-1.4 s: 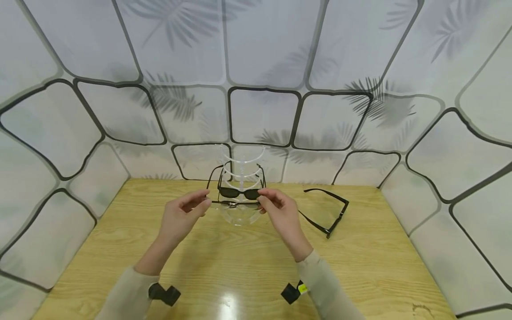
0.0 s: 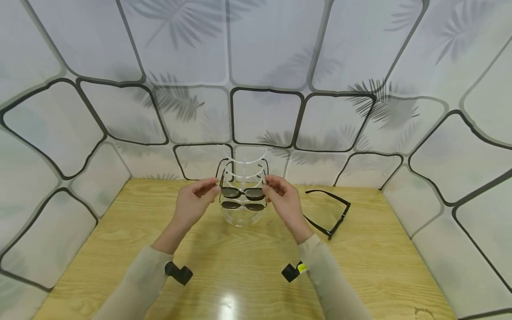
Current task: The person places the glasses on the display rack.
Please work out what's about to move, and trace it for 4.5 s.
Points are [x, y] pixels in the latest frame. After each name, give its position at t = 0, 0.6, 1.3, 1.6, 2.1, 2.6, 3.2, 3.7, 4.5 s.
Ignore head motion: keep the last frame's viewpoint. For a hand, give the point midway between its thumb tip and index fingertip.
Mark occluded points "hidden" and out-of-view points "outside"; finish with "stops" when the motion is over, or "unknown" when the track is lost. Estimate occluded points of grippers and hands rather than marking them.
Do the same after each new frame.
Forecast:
right hand: [264, 182] [265, 180] [265, 178] [263, 175] [264, 174] [264, 174] [264, 174] [263, 175] [279, 181]

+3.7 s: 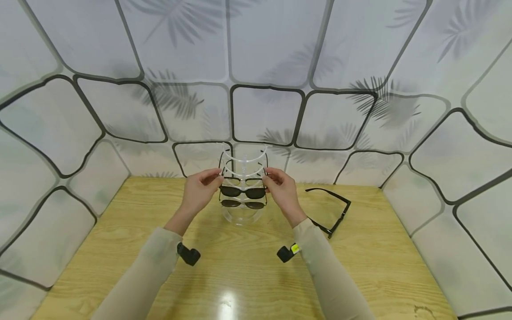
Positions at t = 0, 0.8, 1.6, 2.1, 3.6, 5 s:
thick-framed black sunglasses: [341, 218] [341, 218] [341, 218] [341, 218] [341, 221] [331, 213]
left hand: [222, 174] [223, 188] [284, 222] [306, 227] [327, 230] [308, 206]
right hand: [264, 174] [279, 179] [325, 188] [348, 188] [345, 198] [347, 194]

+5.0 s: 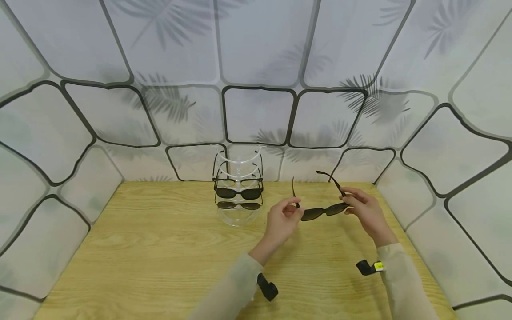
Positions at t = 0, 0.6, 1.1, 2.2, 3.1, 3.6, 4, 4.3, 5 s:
thick-framed black sunglasses: [325, 211] [320, 203] [317, 199] [294, 187] [269, 181] [259, 180] [252, 178] [249, 176] [244, 172]
left hand: [303, 205] [297, 194] [292, 188] [267, 175] [241, 167] [230, 166] [224, 165] [221, 163] [216, 159]
right hand: [341, 192] [340, 186] [337, 182] [318, 169] [295, 164] [285, 164] [279, 162] [275, 161] [269, 158]

